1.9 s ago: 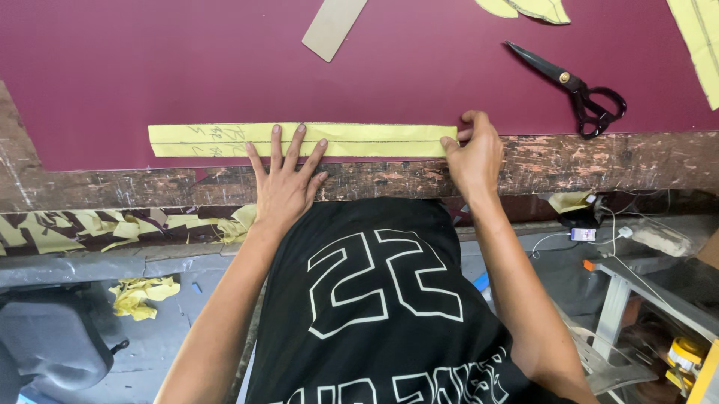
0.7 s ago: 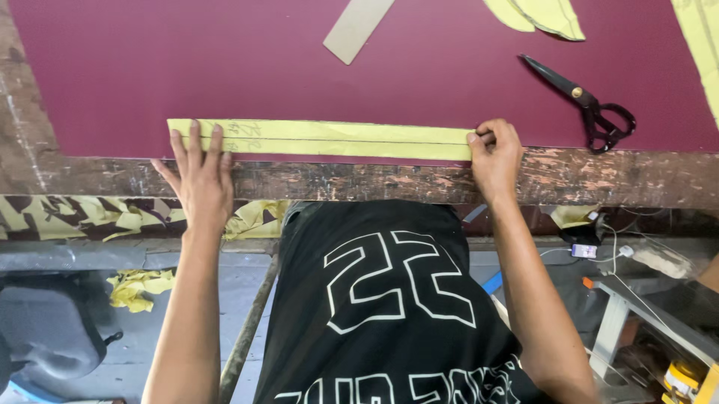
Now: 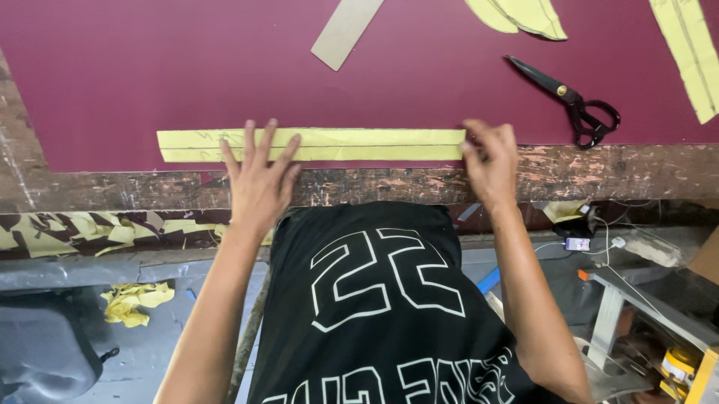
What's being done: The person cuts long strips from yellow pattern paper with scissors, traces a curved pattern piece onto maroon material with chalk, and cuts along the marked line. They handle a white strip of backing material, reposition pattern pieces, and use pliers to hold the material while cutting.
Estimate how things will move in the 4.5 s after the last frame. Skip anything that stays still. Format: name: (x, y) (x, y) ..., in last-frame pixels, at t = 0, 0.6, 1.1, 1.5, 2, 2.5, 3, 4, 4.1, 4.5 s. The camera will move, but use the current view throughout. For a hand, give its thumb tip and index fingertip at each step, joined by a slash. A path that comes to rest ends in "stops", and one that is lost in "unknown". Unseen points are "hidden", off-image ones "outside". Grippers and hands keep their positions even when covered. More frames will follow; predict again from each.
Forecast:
long yellow paper strip: (312, 145) (314, 147) (312, 146) (308, 147) (227, 42) outside outside stops
maroon strip with white backing: hidden hidden hidden hidden outside outside outside (300, 145) stops
left hand: (293, 167)/(293, 136) (231, 164)/(224, 137) (218, 167)/(199, 140) (287, 163)/(279, 131) (181, 30)/(180, 25) outside (339, 21)/outside (181, 163)/(195, 145) (186, 180)/(199, 160) (143, 159)/(114, 144)
right hand: (462, 145)/(466, 124) (454, 158)/(457, 132) (464, 158)/(472, 133) (465, 151)/(475, 128) (461, 140)/(470, 122) outside outside (451, 155)/(440, 147) (452, 165)/(442, 153) (456, 146)/(472, 128)

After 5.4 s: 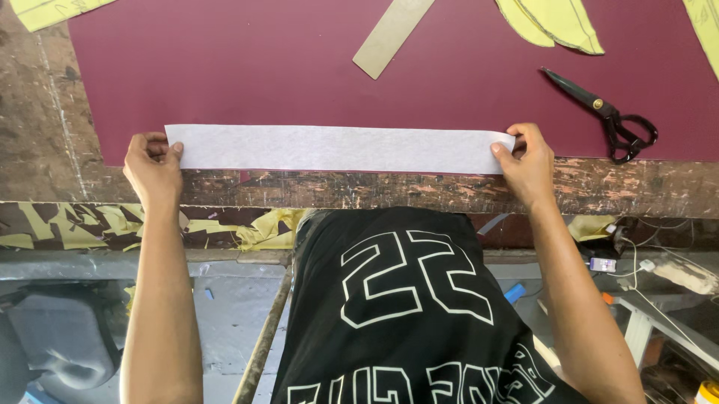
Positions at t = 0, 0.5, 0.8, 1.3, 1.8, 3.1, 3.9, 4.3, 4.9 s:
maroon strip with white backing: (340, 148) (337, 143) (337, 143) (328, 142) (324, 147) (325, 148) (330, 146) (327, 148) (350, 157)
left hand: (179, 145)/(166, 138) (166, 157)/(155, 150) (250, 176)/(233, 169) (189, 182)/(180, 181) (178, 145)/(161, 141) (174, 145)/(166, 144) (173, 145)/(157, 138) (261, 157)/(238, 131) (183, 178)/(147, 165)
right hand: (492, 142)/(509, 129) (516, 137)/(529, 117) (518, 143)/(525, 119) (493, 147)/(500, 124) (489, 143)/(498, 127) (506, 137)/(508, 131) (513, 132)/(521, 124) (504, 159)/(511, 135) (499, 158)/(508, 133)

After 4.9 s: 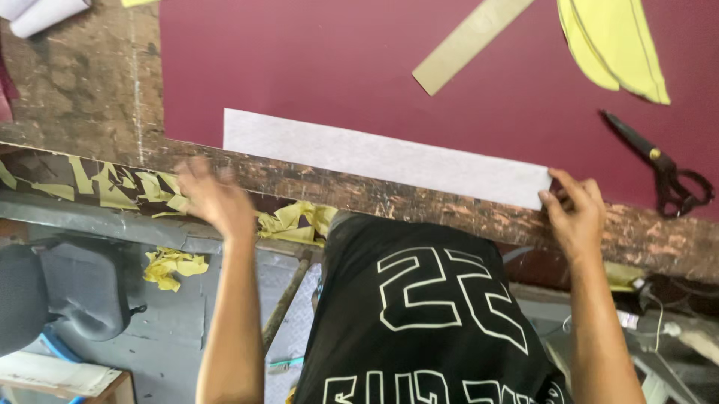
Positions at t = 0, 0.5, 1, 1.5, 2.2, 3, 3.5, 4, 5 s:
long yellow paper strip: (139, 2) (139, 2) (139, 2) outside outside outside stops
large curved yellow pattern piece: hidden hidden outside outside outside outside outside outside (223, 46)
left hand: (231, 168)/(201, 151) (258, 153)/(227, 135) outside outside outside (383, 149)/(369, 120) (420, 268)/(397, 247) (550, 165)/(552, 128) (194, 119)/(193, 118)
right hand: (540, 194)/(554, 170) (547, 192)/(559, 169) (539, 179)/(547, 157) (515, 174)/(519, 159) (539, 198)/(542, 188) outside unknown

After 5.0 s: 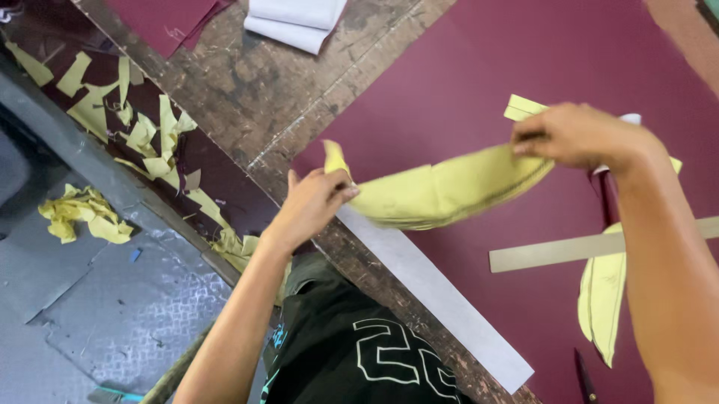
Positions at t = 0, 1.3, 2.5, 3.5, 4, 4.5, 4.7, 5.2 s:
large curved yellow pattern piece: (438, 191) (405, 99) (410, 86) (412, 99) (419, 89) (422, 88) (426, 94) (407, 119)
left hand: (355, 194)/(350, 190) (315, 172)/(310, 164) (314, 164)/(306, 162) (349, 156)/(372, 117) (349, 163)/(381, 131) (385, 143)/(418, 109) (380, 139)/(418, 102) (369, 147)/(415, 107)
right hand: (522, 150)/(521, 146) (425, 109)/(462, 90) (441, 78)/(461, 55) (399, 120)/(427, 89) (403, 133)/(441, 131) (407, 128)/(447, 127) (377, 146)/(421, 142) (312, 185)/(359, 174)

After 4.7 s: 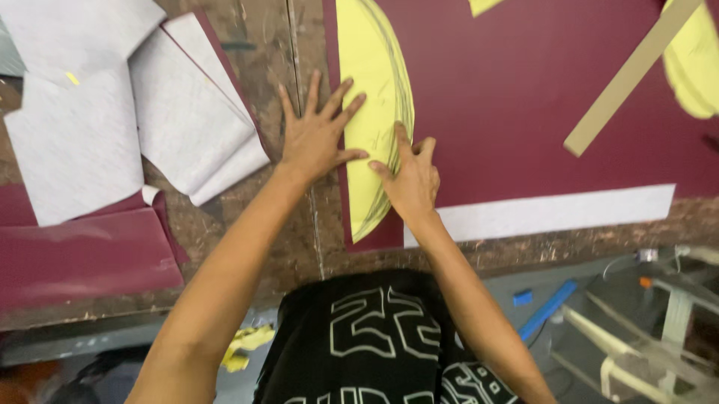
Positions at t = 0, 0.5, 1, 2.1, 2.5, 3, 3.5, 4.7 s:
large curved yellow pattern piece: (377, 107) (381, 134) (382, 130) (376, 128) (377, 118) (378, 116) (374, 111) (377, 131)
left hand: (367, 158)/(363, 92) (364, 170)/(363, 97) (365, 170)/(362, 95) (363, 168)/(361, 94) (366, 168)/(362, 92) (366, 170)/(355, 93) (365, 169)/(352, 92) (355, 177)/(347, 94)
right hand: (371, 166)/(401, 122) (357, 243)/(380, 198) (356, 244)/(381, 199) (360, 269)/(356, 235) (361, 268)/(356, 235) (397, 147)/(428, 125) (388, 143)/(414, 115) (362, 238)/(377, 187)

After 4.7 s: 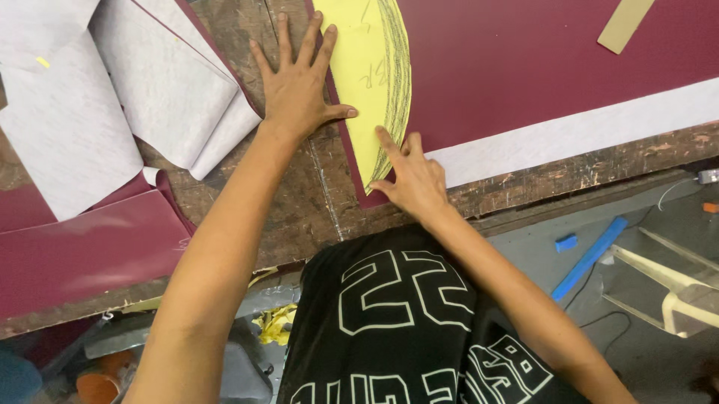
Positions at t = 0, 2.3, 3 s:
large curved yellow pattern piece: (371, 62) (356, 37) (376, 38)
orange-handled pliers: hidden outside (379, 116)
right hand: (373, 187)/(381, 128) outside (395, 168)/(416, 140)

